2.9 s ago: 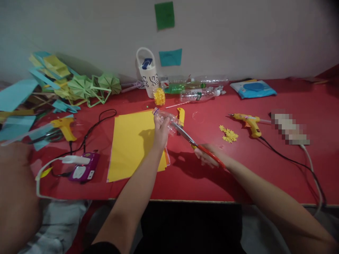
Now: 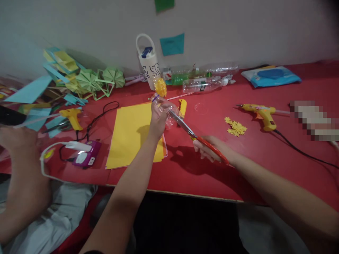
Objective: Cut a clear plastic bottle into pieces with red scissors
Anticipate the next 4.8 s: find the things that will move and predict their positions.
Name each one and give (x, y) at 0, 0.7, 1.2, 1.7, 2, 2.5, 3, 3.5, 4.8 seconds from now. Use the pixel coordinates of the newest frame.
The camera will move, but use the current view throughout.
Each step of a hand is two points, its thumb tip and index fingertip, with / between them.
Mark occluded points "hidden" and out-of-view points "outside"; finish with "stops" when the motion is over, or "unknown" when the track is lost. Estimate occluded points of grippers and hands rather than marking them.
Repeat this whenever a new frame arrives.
clear plastic bottle top section: (165, 110) (167, 111) (167, 112) (170, 112) (170, 112) (170, 113) (170, 112) (170, 112) (173, 114)
left hand: (171, 107)/(164, 101) (169, 109)/(166, 103) (169, 109)/(166, 104) (176, 112)/(170, 105) (174, 111)/(170, 105) (174, 112)/(170, 104) (176, 113)/(171, 105) (177, 113)/(171, 103) (179, 114)/(171, 106)

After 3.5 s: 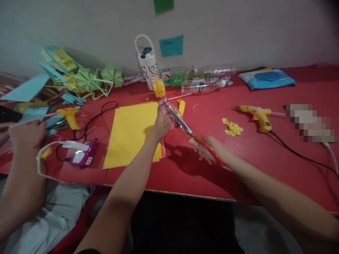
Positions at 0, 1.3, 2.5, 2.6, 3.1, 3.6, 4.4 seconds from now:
red-handled scissors: (195, 137) (194, 137) (202, 127) (201, 127) (201, 126) (203, 131) (197, 136)
clear plastic bottle top section: (168, 113) (171, 114) (183, 125) (185, 127) (183, 123) (166, 112) (163, 112)
left hand: (175, 114)/(169, 103) (177, 115)/(170, 107) (180, 118)/(186, 109) (182, 119)/(186, 112) (182, 117)/(182, 112) (163, 108)/(165, 107) (165, 106)/(160, 104)
right hand: (182, 140)/(197, 150) (184, 139)/(195, 151) (188, 131)/(201, 139) (188, 131)/(201, 139) (189, 131)/(199, 136) (193, 141)/(204, 143) (187, 142)/(196, 150)

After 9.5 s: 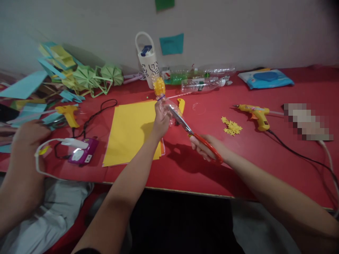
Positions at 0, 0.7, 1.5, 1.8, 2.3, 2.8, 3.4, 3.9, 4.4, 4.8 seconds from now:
red-handled scissors: (194, 134) (194, 134) (196, 133) (196, 133) (196, 132) (195, 133) (195, 132) (199, 129) (199, 133) (194, 135)
clear plastic bottle top section: (167, 111) (168, 111) (170, 111) (170, 110) (171, 111) (171, 112) (171, 111) (168, 110) (160, 109) (158, 110)
left hand: (172, 109)/(165, 101) (173, 109)/(166, 101) (176, 113)/(169, 101) (176, 113)/(169, 102) (177, 114)/(172, 105) (177, 115)/(171, 106) (177, 113)/(170, 105) (164, 106)/(165, 105) (156, 107)/(157, 105) (159, 104)/(155, 104)
right hand: (184, 136)/(195, 148) (182, 136)/(195, 147) (184, 136)/(197, 147) (185, 134)/(196, 147) (187, 133)/(197, 146) (183, 136)/(198, 147) (187, 133)/(195, 147) (187, 132)/(198, 141) (187, 139)/(201, 145) (186, 142)/(200, 148)

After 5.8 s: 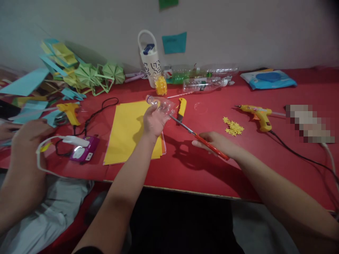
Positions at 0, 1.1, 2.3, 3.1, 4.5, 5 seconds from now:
clear plastic bottle top section: (162, 107) (161, 109) (163, 110) (165, 110) (169, 111) (169, 110)
left hand: (155, 101)/(158, 102) (162, 101)/(158, 102) (163, 102)/(160, 102) (166, 103)/(162, 103) (170, 105)/(166, 103) (169, 104)/(165, 103)
right hand: (186, 144)/(206, 146) (187, 143)/(199, 149) stops

